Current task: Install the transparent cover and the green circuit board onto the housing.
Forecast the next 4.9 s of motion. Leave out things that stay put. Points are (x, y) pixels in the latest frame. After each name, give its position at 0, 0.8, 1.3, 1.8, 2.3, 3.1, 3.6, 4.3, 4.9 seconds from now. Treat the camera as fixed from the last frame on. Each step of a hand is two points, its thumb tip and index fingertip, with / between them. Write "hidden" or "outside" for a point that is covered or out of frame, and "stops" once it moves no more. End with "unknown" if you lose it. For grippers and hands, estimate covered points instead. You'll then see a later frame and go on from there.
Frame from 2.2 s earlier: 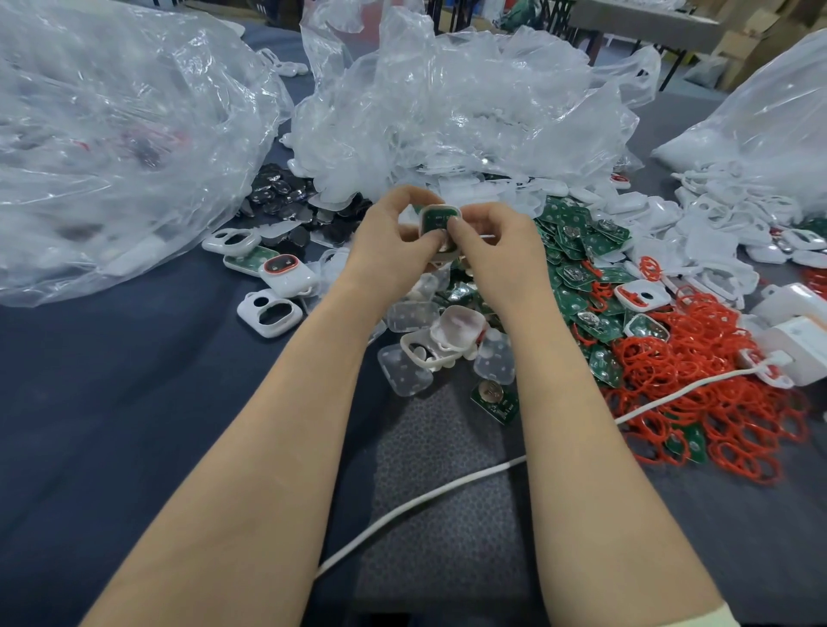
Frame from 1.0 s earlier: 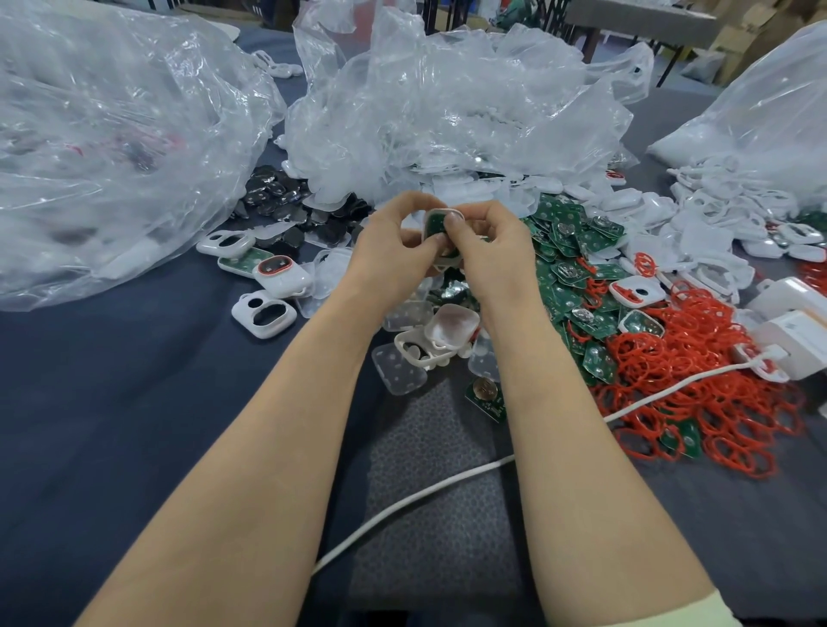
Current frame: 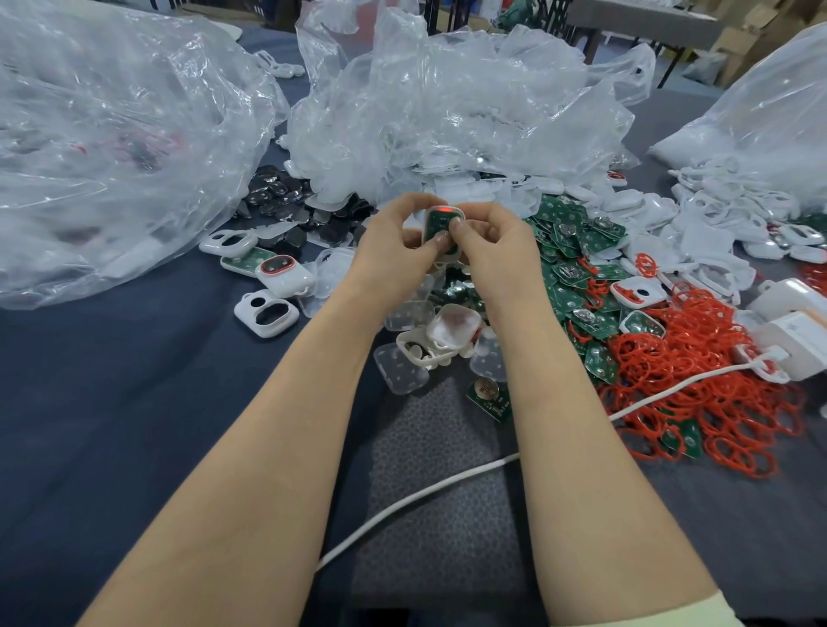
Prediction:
white housing with green circuit board: (442, 229) (446, 235) (444, 235) (442, 231) (435, 230) (431, 228) (441, 205) (511, 163) (498, 168)
left hand: (446, 239)/(449, 210) (433, 231)/(446, 209) (434, 234)/(443, 211) (439, 242)/(449, 217) (431, 229)/(437, 207) (429, 226)/(430, 203) (443, 205)/(439, 179) (511, 164)/(508, 145) (498, 169)/(496, 152)
right hand: (452, 226)/(448, 216) (457, 223)/(448, 212) (452, 226)/(445, 215) (449, 228)/(448, 220) (469, 219)/(455, 208) (450, 221)/(448, 222) (537, 202)/(526, 186) (544, 199)/(560, 191) (584, 165)/(586, 147)

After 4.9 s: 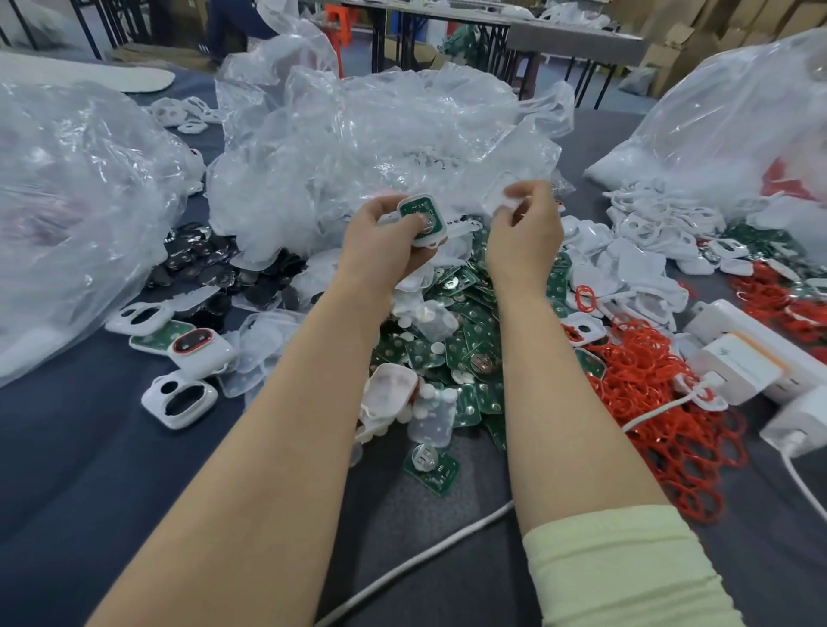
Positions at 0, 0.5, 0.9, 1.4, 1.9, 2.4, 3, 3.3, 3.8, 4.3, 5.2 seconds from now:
white housing with green circuit board: (421, 219) (342, 279) (347, 292) (341, 290) (338, 285) (341, 287) (343, 288) (345, 288) (344, 285) (365, 292) (351, 274)
transparent cover: (505, 202) (391, 256) (375, 270) (380, 264) (391, 264) (357, 267) (344, 283) (346, 283) (345, 281) (364, 288) (350, 269)
left hand: (421, 220)/(417, 203) (341, 277)/(340, 261) (337, 286)/(343, 270) (339, 287)/(339, 267) (334, 278)/(332, 262) (317, 277)/(335, 264) (319, 278)/(338, 264) (327, 273)/(339, 265) (328, 273)/(339, 261) (366, 294)/(366, 261) (346, 279)/(330, 248)
right hand: (510, 207)/(510, 188) (402, 253)/(400, 246) (393, 271)/(385, 252) (388, 279)/(394, 249) (403, 264)/(408, 253) (373, 269)/(371, 261) (361, 280)/(364, 280) (363, 280)/(364, 281) (360, 284)/(356, 273) (376, 263)/(367, 266) (368, 278)/(352, 282)

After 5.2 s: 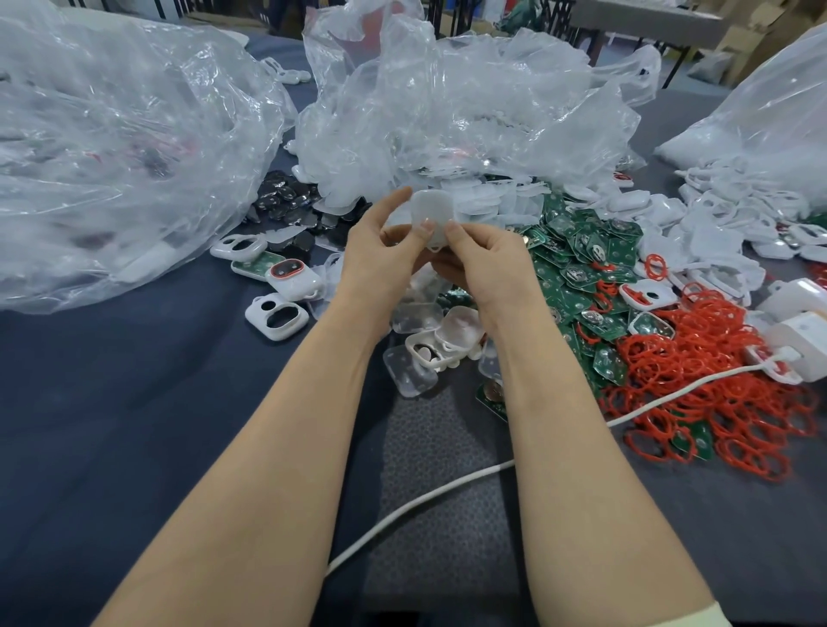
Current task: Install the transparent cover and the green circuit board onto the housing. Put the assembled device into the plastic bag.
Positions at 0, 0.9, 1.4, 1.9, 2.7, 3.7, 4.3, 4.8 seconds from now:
white housing with green circuit board: (433, 220) (445, 227) (451, 225) (431, 225) (431, 222) (430, 230) (427, 223) (192, 100)
transparent cover: (433, 215) (445, 225) (451, 223) hidden hidden hidden hidden hidden
left hand: (431, 223)/(416, 193) (424, 232)/(430, 234) (440, 236)/(436, 232) (412, 215)/(414, 210) (413, 210)/(416, 209) (419, 213)/(421, 211) (411, 213)/(410, 213) (132, 104)/(151, 114)
right hand: (448, 225)/(431, 229) (461, 217)/(449, 216) (451, 220)/(445, 216) (459, 226)/(449, 202) (450, 215)/(428, 229) (455, 217)/(430, 225) (461, 208)/(435, 220) (179, 97)/(207, 92)

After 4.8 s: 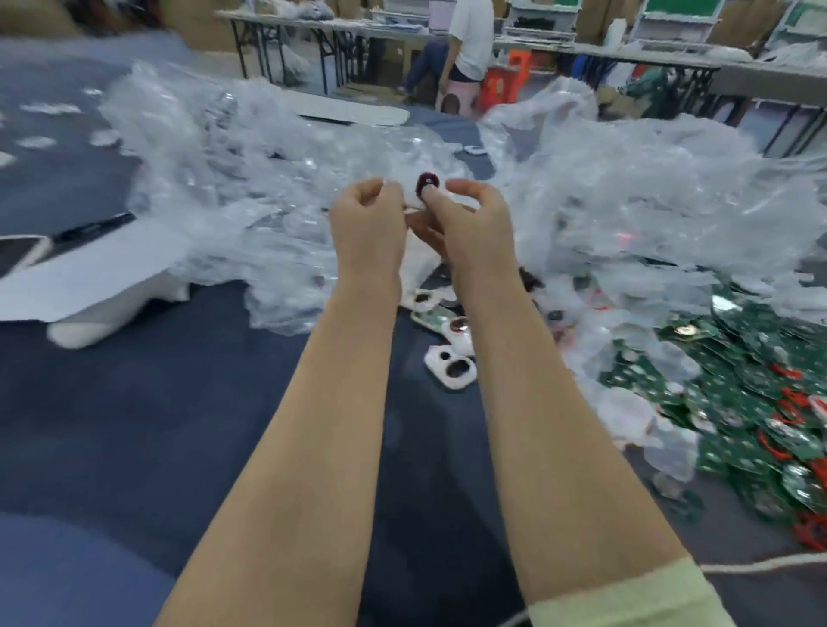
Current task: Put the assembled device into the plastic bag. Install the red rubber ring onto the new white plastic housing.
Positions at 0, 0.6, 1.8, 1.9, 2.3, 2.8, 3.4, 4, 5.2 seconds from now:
white housing with green circuit board: (423, 189) (339, 263) hidden hidden hidden hidden hidden hidden hidden
transparent cover: hidden hidden hidden hidden (607, 316) (629, 303) (595, 292) (553, 271) (571, 295)
left hand: (393, 195)/(396, 199) (288, 209)/(281, 214) (545, 280)/(559, 273) (549, 280)/(561, 274) (557, 285)/(570, 282) (616, 292)/(609, 295) (591, 292)/(587, 291) (549, 269)/(544, 268) (572, 281)/(564, 275)
right hand: (425, 191)/(442, 187) (371, 242)/(358, 235) (639, 325)/(630, 309) (642, 316)/(627, 304) (624, 327)/(624, 318) (642, 303)/(650, 306) (622, 302)/(614, 310) (632, 351)/(640, 326) (589, 382)/(615, 384)

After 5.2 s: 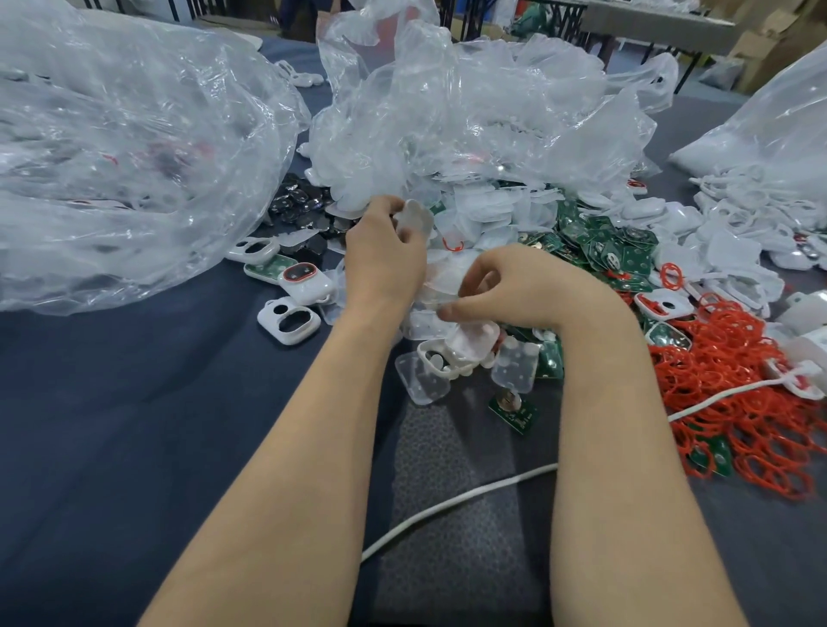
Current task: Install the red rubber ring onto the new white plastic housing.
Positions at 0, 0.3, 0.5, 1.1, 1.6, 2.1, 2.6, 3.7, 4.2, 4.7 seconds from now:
empty white plastic housing: (443, 359) (443, 359) (433, 351) (478, 229) (453, 240) (435, 225) (439, 227) (443, 231) stops
red rubber ring: hidden hidden hidden (491, 336) (491, 336) (479, 333) (494, 251) (490, 235) (489, 229) (460, 226)
left hand: (411, 205)/(406, 201) (399, 201)/(396, 195) (411, 203)/(409, 205) (424, 197)/(419, 182) (442, 235)/(439, 217) (430, 225)/(427, 207) (434, 224)/(433, 215) (427, 220)/(452, 217) (448, 206)/(452, 218) (447, 218)/(451, 223)
right hand: (432, 310)/(462, 308) (407, 366)/(440, 354) (431, 371)/(442, 352) (497, 220)/(484, 231) (469, 241)/(468, 230) (471, 329)/(473, 318) (494, 246)/(495, 245) (494, 243)/(490, 223) (489, 237)/(489, 223) (474, 226)/(462, 208)

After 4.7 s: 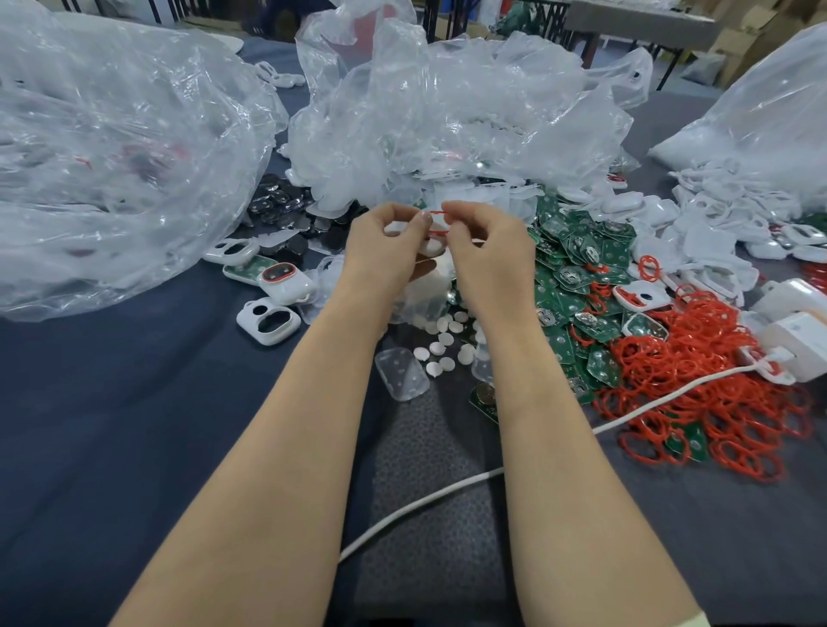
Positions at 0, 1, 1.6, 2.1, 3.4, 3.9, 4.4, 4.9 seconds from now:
empty white plastic housing: (424, 231) (434, 229) (437, 225) (444, 221) (424, 232) (444, 229) (444, 237) (444, 236)
red rubber ring: (438, 222) (446, 217) (443, 216) (450, 207) (453, 227) (453, 232) stops
left hand: (426, 214)/(429, 220) (441, 209)/(438, 214) (450, 223)/(436, 213) (446, 217)/(445, 204) (421, 217)/(426, 217) (431, 215)/(445, 214) (438, 216)/(448, 218) (430, 217)/(443, 218)
right hand: (452, 222)/(440, 204) (457, 218)/(453, 219) (459, 221)/(455, 217) (463, 204)/(462, 216) (464, 221)/(464, 228) (454, 220)/(457, 231) (455, 224)/(459, 235) (457, 228)/(460, 236)

